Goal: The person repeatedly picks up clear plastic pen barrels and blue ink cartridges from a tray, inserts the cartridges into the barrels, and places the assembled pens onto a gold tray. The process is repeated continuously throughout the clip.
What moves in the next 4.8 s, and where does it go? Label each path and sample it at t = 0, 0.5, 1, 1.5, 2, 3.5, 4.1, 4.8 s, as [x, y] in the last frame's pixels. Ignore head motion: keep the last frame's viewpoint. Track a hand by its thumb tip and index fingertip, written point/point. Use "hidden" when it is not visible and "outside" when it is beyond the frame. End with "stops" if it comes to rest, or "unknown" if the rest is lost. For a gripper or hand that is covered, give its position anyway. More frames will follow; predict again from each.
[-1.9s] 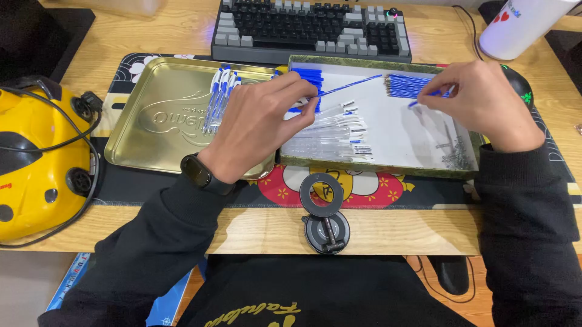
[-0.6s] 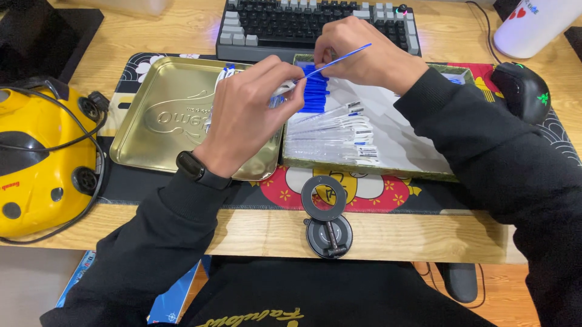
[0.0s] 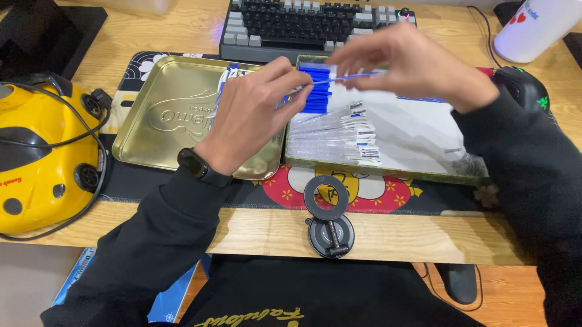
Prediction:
clear pen barrel with white clip: [287, 97] [297, 111] [302, 114] [301, 114] [303, 114] [352, 134] [359, 111] [365, 125]
thin blue ink cartridge: [348, 78] [418, 97] [444, 156] [425, 111] [425, 99] hidden hidden hidden
left hand: [309, 84]/[305, 88] [320, 105]/[316, 101] [325, 110]/[322, 106] [324, 109]/[320, 106] [325, 110]/[322, 105] [362, 136]/[382, 110] [337, 132]/[379, 107] [367, 137]/[372, 116]
right hand: [345, 88]/[329, 68] [434, 101]/[429, 101] [469, 155]/[457, 152] [441, 115]/[440, 112] [439, 99]/[441, 99] [373, 123]/[374, 131] [481, 158]/[471, 163] [435, 119]/[423, 123]

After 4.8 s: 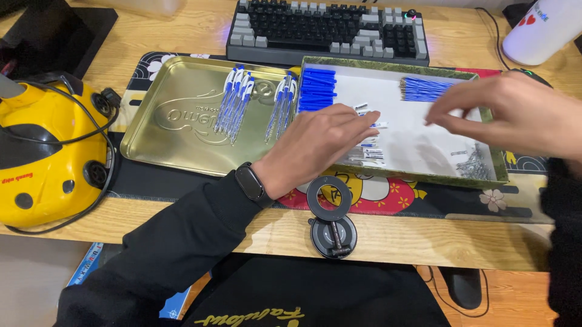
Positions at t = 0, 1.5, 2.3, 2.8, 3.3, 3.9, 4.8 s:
clear pen barrel with white clip: [367, 126] [345, 127] [343, 113] [338, 104] [342, 105] [339, 113] hidden
left hand: [369, 139]/[374, 117] [345, 136]/[336, 131] [345, 129]/[329, 140] [341, 128]/[321, 143] [342, 128]/[327, 134] [339, 127]/[334, 118] [338, 126]/[309, 144]
right hand: [438, 121]/[426, 125] [358, 137]/[343, 126] [355, 136]/[342, 124] [359, 128]/[343, 115] stops

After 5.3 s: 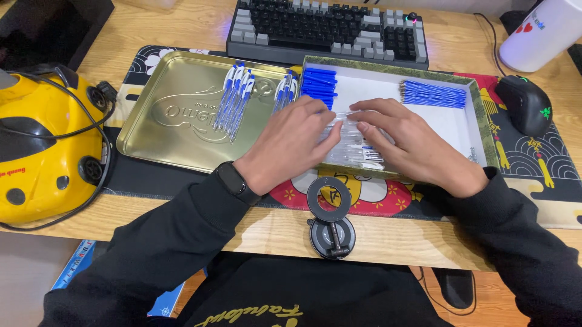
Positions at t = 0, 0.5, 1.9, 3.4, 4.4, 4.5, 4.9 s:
clear pen with white clip: hidden hidden [291, 74] [348, 87] [365, 102] [365, 103] [364, 107]
blue pen plunger: hidden hidden [307, 59] [362, 73] [382, 100] [382, 101] [383, 105]
left hand: [340, 124]/[325, 130] [266, 93]/[254, 98] [295, 76]/[298, 68] [332, 113]/[350, 79] [344, 107]/[361, 93] [338, 105]/[357, 96] [347, 114]/[361, 98]
right hand: [362, 128]/[349, 120] [365, 124]/[346, 118] [392, 108]/[362, 119] [341, 134]/[352, 154] [391, 78]/[409, 127] [389, 79]/[407, 127] [393, 83]/[407, 130]

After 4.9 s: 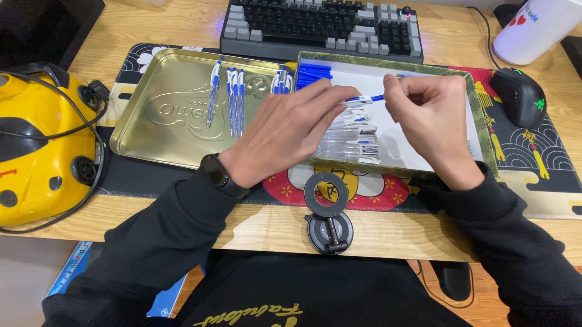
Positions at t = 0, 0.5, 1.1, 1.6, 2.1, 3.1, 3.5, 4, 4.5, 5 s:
clear pen with white clip: [358, 101] [346, 109] [347, 110] [324, 108] [317, 110] [305, 107] [301, 93] [306, 93] [311, 108] [306, 110]
blue pen plunger: [377, 98] [362, 109] [370, 109] [361, 99] [376, 98] [345, 57] [319, 64] hidden hidden hidden
thin blue ink cartridge: hidden hidden hidden hidden [341, 106] [332, 102] [329, 89] [321, 91] [337, 105] [340, 105]
left hand: [342, 108]/[355, 92] [346, 112]/[337, 109] [340, 113]/[350, 103] [337, 117]/[324, 119] [329, 119]/[313, 125] [319, 97]/[316, 99] [315, 87]/[315, 87] [318, 92]/[312, 85] [324, 101]/[322, 101] [325, 101]/[320, 100]
right hand: [388, 77]/[402, 124] [364, 97]/[377, 128] [368, 98]/[391, 120] [363, 99]/[362, 105] [386, 101]/[381, 99] [355, 56]/[355, 58] [322, 66]/[321, 64] [332, 88]/[324, 89] [356, 108]/[359, 121] [366, 110]/[367, 119]

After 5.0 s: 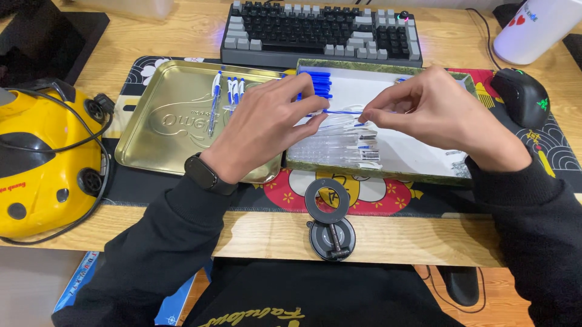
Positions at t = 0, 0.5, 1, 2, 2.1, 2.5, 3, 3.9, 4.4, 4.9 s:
clear pen with white clip: [305, 118] [304, 118] [303, 117] [307, 117] [307, 117] [309, 117] [309, 118] [321, 124] [347, 136] [364, 114]
thin blue ink cartridge: [338, 112] [342, 112] [347, 110] [430, 108] [427, 111] [422, 105] [420, 102] hidden hidden hidden
left hand: [323, 109]/[318, 107] [322, 112]/[319, 107] [320, 110]/[315, 110] [321, 109]/[317, 109] [322, 109]/[318, 109] [324, 111]/[318, 110] [322, 111]/[318, 111] [332, 121]/[326, 120] [354, 133]/[343, 132] [362, 134]/[368, 118]
right hand: [364, 116]/[366, 125] [370, 114]/[369, 124] [376, 112]/[374, 123] [458, 102]/[457, 97] [470, 90]/[467, 93] [434, 108]/[434, 112] [431, 104]/[444, 120] [419, 88]/[411, 97] [362, 134]/[360, 142] [470, 149]/[464, 152]

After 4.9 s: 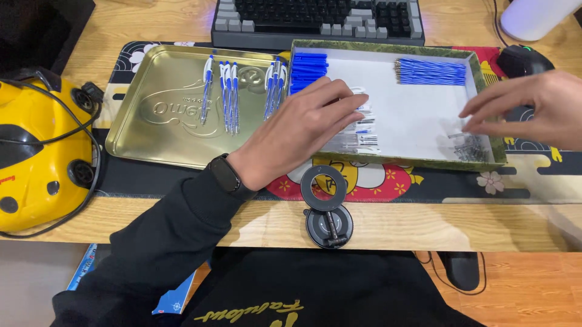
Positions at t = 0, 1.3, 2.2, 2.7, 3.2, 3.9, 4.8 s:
left hand: [357, 118]/[362, 101] [361, 110]/[383, 101] [352, 112]/[355, 82] [347, 116]/[345, 100] [259, 86]/[249, 90] [245, 92]/[243, 93] [296, 74]/[305, 49]
right hand: [472, 132]/[465, 135] [378, 107]/[368, 108] [359, 105]/[357, 80] [353, 112]/[351, 86] [359, 106]/[345, 96] [359, 105]/[345, 98] [366, 99]/[343, 109]

